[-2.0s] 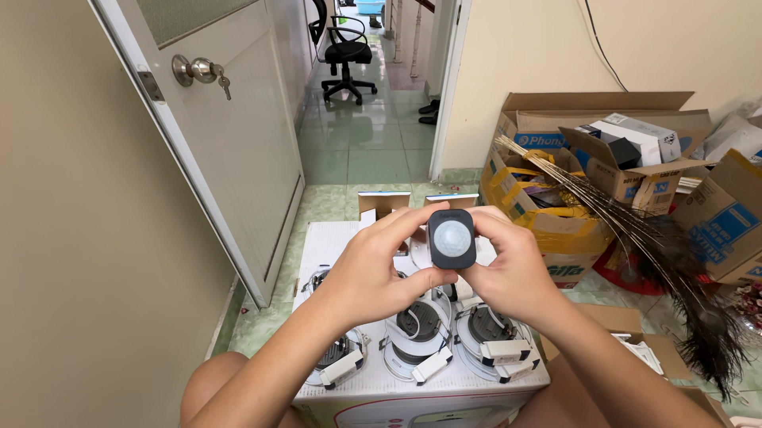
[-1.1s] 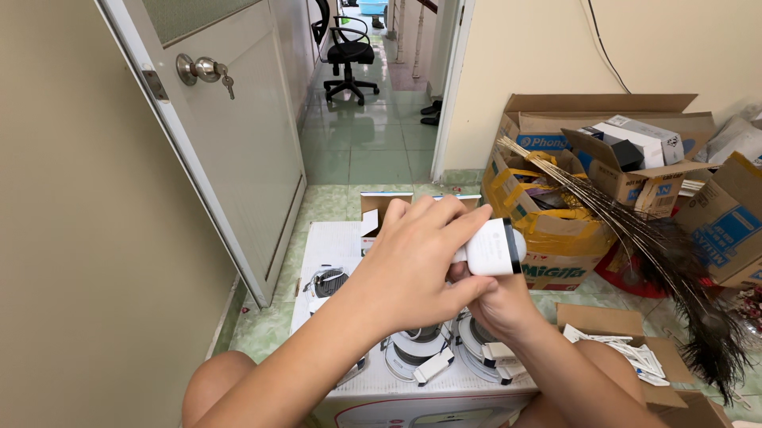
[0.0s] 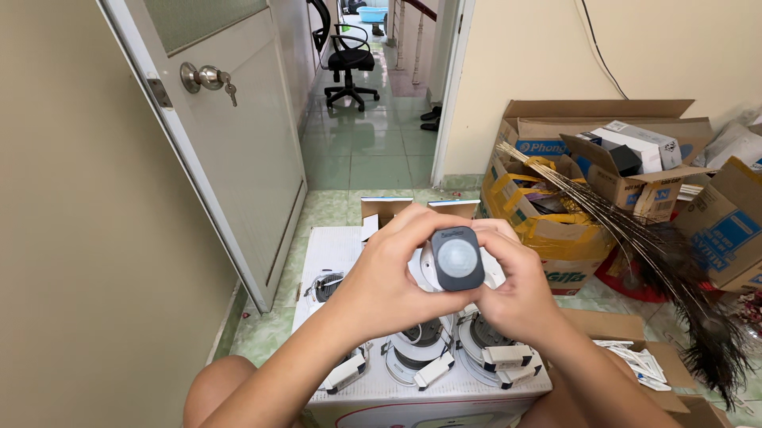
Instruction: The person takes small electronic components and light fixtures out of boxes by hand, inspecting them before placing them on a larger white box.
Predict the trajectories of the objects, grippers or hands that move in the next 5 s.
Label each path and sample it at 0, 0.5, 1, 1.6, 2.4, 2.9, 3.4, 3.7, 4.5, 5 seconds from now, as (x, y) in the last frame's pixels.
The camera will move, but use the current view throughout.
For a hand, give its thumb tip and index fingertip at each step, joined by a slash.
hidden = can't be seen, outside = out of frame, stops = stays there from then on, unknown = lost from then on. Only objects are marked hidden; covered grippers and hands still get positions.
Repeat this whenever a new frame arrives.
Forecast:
white motion sensor with black face: (455, 258) (442, 245) (447, 258) (442, 253) (469, 264) (461, 260) (461, 263) (458, 258) (463, 265) (456, 262)
left hand: (468, 289)/(472, 222) (450, 283)/(420, 215) (445, 297)/(417, 231) (456, 281)/(456, 256) (454, 295)/(417, 232) (431, 270)/(416, 233) (434, 279)/(417, 231) (437, 287)/(419, 233) (437, 288)/(420, 230) (437, 294)/(416, 232)
right hand: (456, 275)/(452, 248) (454, 276)/(479, 203) (466, 298)/(484, 224) (490, 276)/(460, 260) (497, 269)/(488, 254) (486, 271)/(480, 252) (481, 288)/(490, 243) (482, 283)/(477, 244) (492, 292)/(489, 240) (486, 292)/(489, 230)

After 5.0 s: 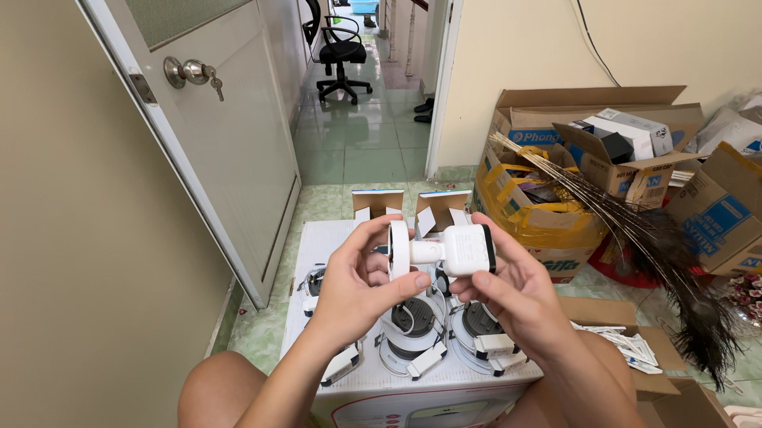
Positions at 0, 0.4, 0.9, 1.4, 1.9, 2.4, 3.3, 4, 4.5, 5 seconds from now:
left hand: (425, 281)/(404, 221) (431, 294)/(410, 218) (406, 261)/(405, 231) (413, 272)/(400, 221) (415, 275)/(399, 217) (416, 275)/(401, 225) (416, 275)/(401, 225) (424, 288)/(402, 218) (419, 279)/(401, 222) (430, 299)/(409, 228)
right hand: (475, 279)/(477, 218) (472, 277)/(476, 227) (465, 285)/(481, 235) (483, 269)/(471, 224) (473, 274)/(472, 225) (464, 289)/(473, 224) (467, 284)/(482, 232) (488, 255)/(467, 267) (477, 276)/(465, 232) (474, 278)/(469, 222)

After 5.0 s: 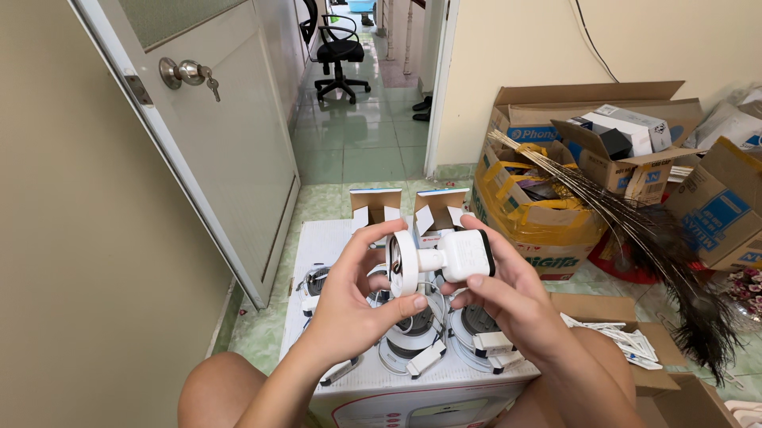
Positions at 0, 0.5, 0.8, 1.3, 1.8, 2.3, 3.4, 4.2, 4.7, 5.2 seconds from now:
white motion sensor with black face: (442, 258) (441, 272) (438, 284) (441, 284) (433, 271) (431, 281) (431, 286) (437, 305) (439, 297) (433, 294)
left hand: (426, 299)/(404, 228) (437, 307)/(421, 255) (443, 299)/(447, 292) (448, 299)/(438, 306) (440, 290)/(430, 290) (437, 296)/(425, 305) (446, 299)/(433, 279) (447, 321)/(447, 289) (453, 312)/(449, 282) (450, 308)/(443, 277)
right hand: (470, 277)/(465, 221) (467, 268)/(463, 221) (454, 273)/(446, 229) (453, 265)/(436, 238) (442, 260)/(437, 223) (459, 263)/(440, 238) (449, 285)/(449, 253) (456, 295)/(445, 263) (461, 288)/(452, 253) (459, 282)/(436, 258)

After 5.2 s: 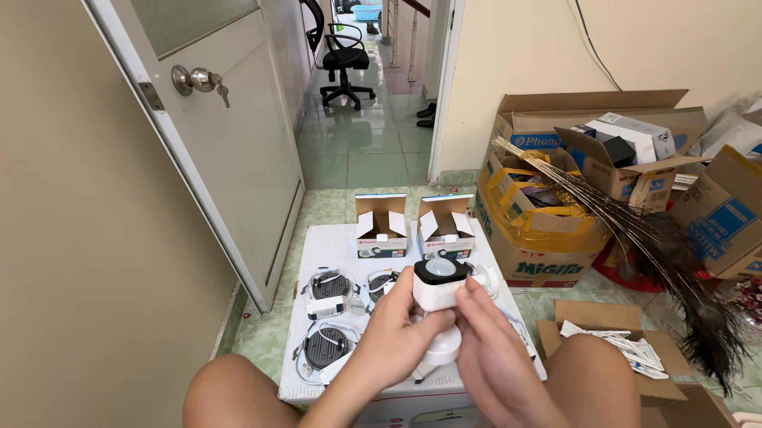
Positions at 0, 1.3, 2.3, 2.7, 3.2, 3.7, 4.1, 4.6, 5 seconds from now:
white motion sensor with black face: (438, 300) (450, 261) (440, 196) (442, 188) (440, 202) (451, 199) (455, 184) (448, 179) (459, 211)
left hand: (454, 313)/(447, 283) (453, 252)/(416, 212) (443, 193)/(445, 178) (443, 172)/(454, 164) (443, 192)/(458, 200) (448, 193)/(453, 182) (446, 196)/(447, 190) (457, 198)/(451, 190) (454, 213)/(458, 204)
right hand: (464, 288)/(440, 264) (465, 288)/(457, 262) (424, 193)/(426, 167) (423, 167)/(427, 146) (432, 171)/(435, 164) (431, 191)/(438, 174) (436, 208)/(446, 193) (430, 225)/(434, 197) (437, 220)/(446, 183)

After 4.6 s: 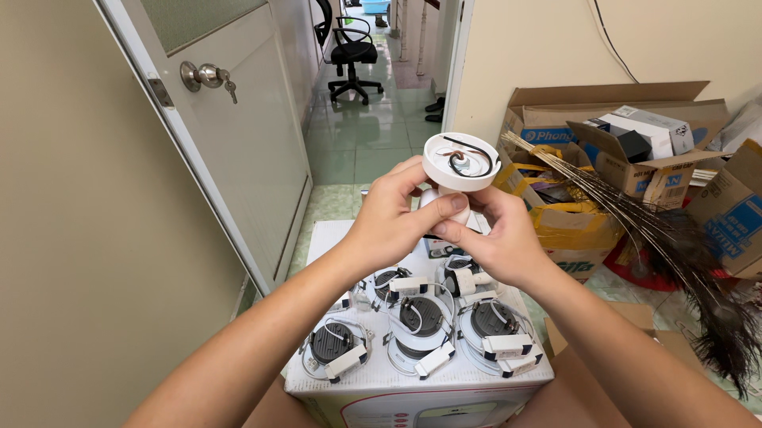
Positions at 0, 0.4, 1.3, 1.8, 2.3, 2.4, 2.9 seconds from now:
white motion sensor with black face: (456, 178) (466, 211) (510, 238) (519, 235) (496, 211) (495, 215) (454, 212)
left hand: (465, 199)/(458, 190) (461, 213)/(466, 205) (484, 245)/(513, 227) (492, 247)/(520, 216) (483, 224)/(488, 203) (483, 223)/(489, 201) (475, 224)/(469, 198)
right hand: (436, 225)/(441, 197) (444, 221)/(454, 182) (451, 244)/(459, 214) (461, 247)/(465, 222) (467, 222)/(486, 208) (469, 222)/(487, 209) (462, 235)/(475, 195)

